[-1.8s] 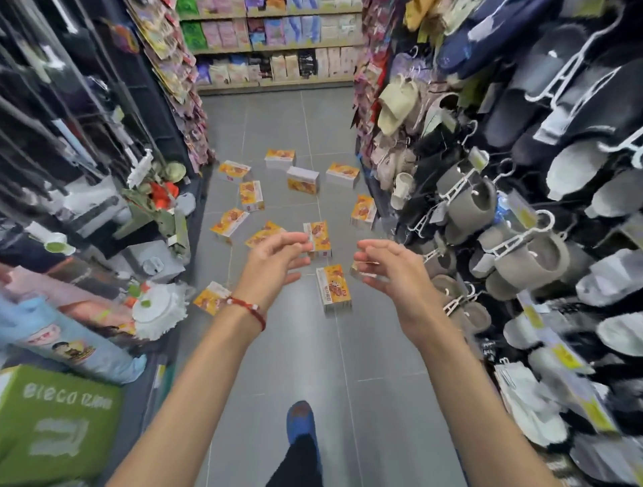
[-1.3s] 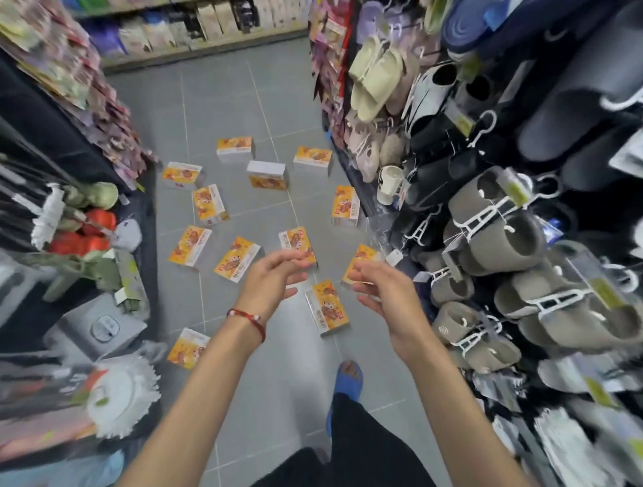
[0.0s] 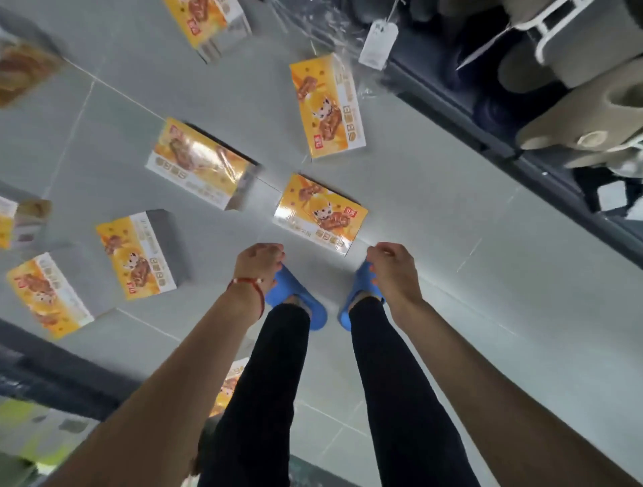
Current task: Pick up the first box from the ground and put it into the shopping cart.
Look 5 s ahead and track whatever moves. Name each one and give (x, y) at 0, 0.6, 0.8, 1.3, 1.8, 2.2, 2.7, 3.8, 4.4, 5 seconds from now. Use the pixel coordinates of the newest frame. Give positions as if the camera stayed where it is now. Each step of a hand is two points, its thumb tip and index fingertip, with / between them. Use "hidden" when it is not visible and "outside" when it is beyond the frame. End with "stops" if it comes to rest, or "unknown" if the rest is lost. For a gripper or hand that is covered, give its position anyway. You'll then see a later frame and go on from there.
yellow and white snack box: (320, 214) (320, 214) (323, 216) (317, 234) (319, 274) (386, 365) hidden outside outside outside
left hand: (283, 255)/(286, 255) (285, 178)/(283, 188) (293, 169)/(292, 182) (276, 184)/(271, 199) (225, 238)/(236, 245) (44, 410)/(105, 308) unknown
right hand: (370, 254)/(367, 264) (372, 198)/(360, 217) (364, 197)/(350, 212) (368, 207)/(363, 220) (409, 256)/(383, 228) outside/(629, 257) unknown

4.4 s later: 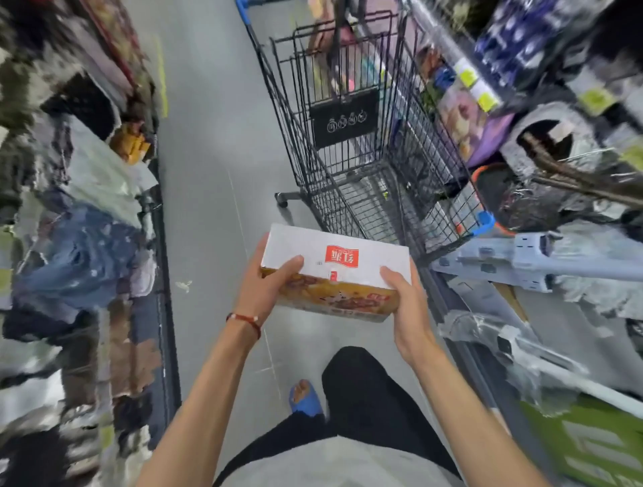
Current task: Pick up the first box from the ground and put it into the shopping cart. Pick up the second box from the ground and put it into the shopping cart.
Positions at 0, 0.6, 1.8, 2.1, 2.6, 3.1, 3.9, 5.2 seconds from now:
yellow and white snack box: (335, 271) (362, 127) (393, 163) (396, 164) (397, 162) (393, 162) (393, 162) hidden
left hand: (302, 261)/(293, 243) (339, 99)/(337, 81) (382, 140)/(387, 135) (384, 144)/(389, 136) (386, 143)/(390, 132) (380, 136)/(383, 131) (367, 146)/(374, 147) outside
right hand: (381, 272)/(387, 251) (393, 125)/(407, 128) (393, 170)/(408, 176) (398, 168)/(413, 174) (394, 169)/(414, 173) (397, 164)/(409, 179) (353, 188)/(362, 190) outside

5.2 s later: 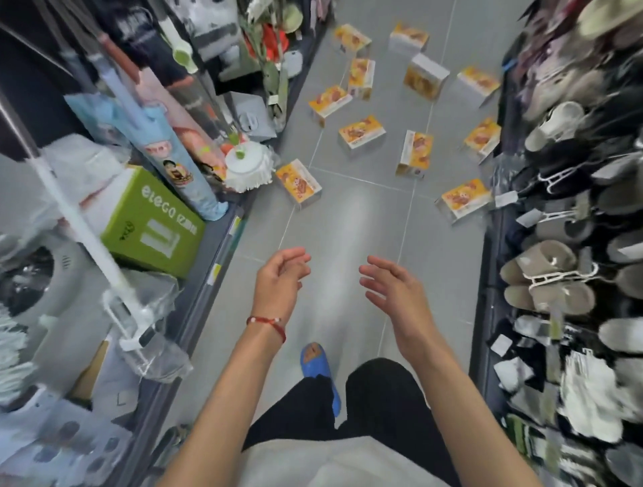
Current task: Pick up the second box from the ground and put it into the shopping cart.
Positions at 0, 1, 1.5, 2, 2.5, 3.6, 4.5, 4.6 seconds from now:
yellow and white snack box: (298, 182) (298, 182) (298, 182) (298, 182) (298, 182) (312, 170) (333, 126) (337, 117)
left hand: (301, 266)/(307, 252) (300, 53)/(301, 45) (283, 56)/(278, 56) (304, 112)/(300, 111) (307, 174)/(310, 183) (307, 186)/(310, 197) (344, 141)/(340, 164) (348, 127)/(344, 158)
right hand: (370, 270)/(366, 261) (334, 36)/(330, 38) (304, 35)/(299, 37) (303, 75)/(301, 81) (304, 143)/(302, 144) (293, 154)/(302, 152) (322, 98)/(306, 111) (323, 89)/(307, 104)

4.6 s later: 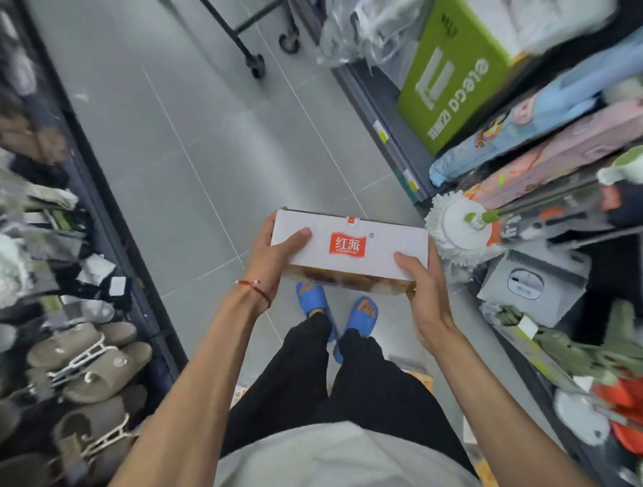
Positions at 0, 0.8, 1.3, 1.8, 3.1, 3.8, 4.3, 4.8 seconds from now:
yellow and white snack box: (349, 250) (116, 70) outside outside outside outside outside outside
left hand: (313, 234)/(295, 213) (76, 71)/(59, 52) outside outside outside outside outside outside
right hand: (394, 258)/(400, 233) (172, 61)/(193, 36) outside outside outside outside outside outside

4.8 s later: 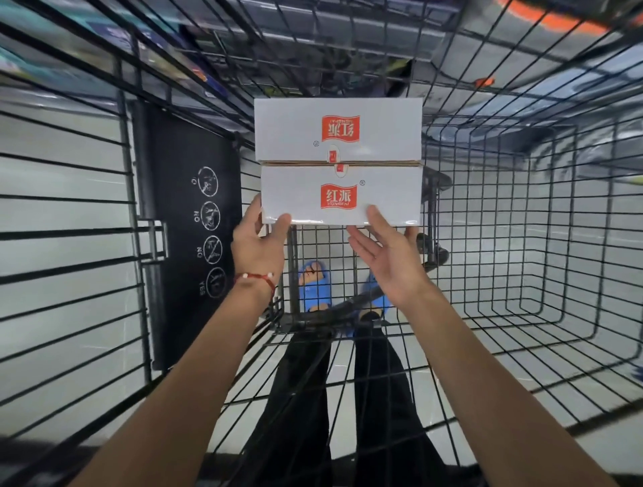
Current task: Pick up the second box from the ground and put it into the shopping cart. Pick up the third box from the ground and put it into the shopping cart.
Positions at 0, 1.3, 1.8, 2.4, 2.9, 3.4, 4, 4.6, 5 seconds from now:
yellow and white snack box: (341, 195) (367, 237) (367, 237) hidden hidden hidden hidden hidden hidden
left hand: (287, 218)/(274, 193) outside outside outside outside outside outside outside outside
right hand: (364, 217)/(390, 207) outside outside outside outside outside outside outside outside

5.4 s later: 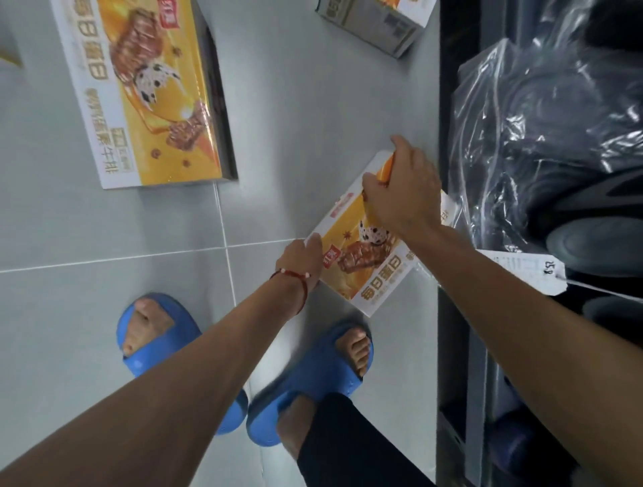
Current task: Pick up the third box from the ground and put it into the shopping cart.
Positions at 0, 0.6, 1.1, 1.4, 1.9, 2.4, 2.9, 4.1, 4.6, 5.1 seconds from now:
yellow and white snack box: (374, 233) (272, 222) (257, 245) (195, 286) hidden hidden hidden hidden hidden hidden
left hand: (318, 236)/(319, 252) (207, 248)/(182, 216) (199, 235)/(163, 208) (91, 278)/(55, 233) unknown
right hand: (368, 174)/(396, 136) (313, 219)/(364, 194) (307, 235)/(336, 205) (268, 270)/(315, 221) unknown

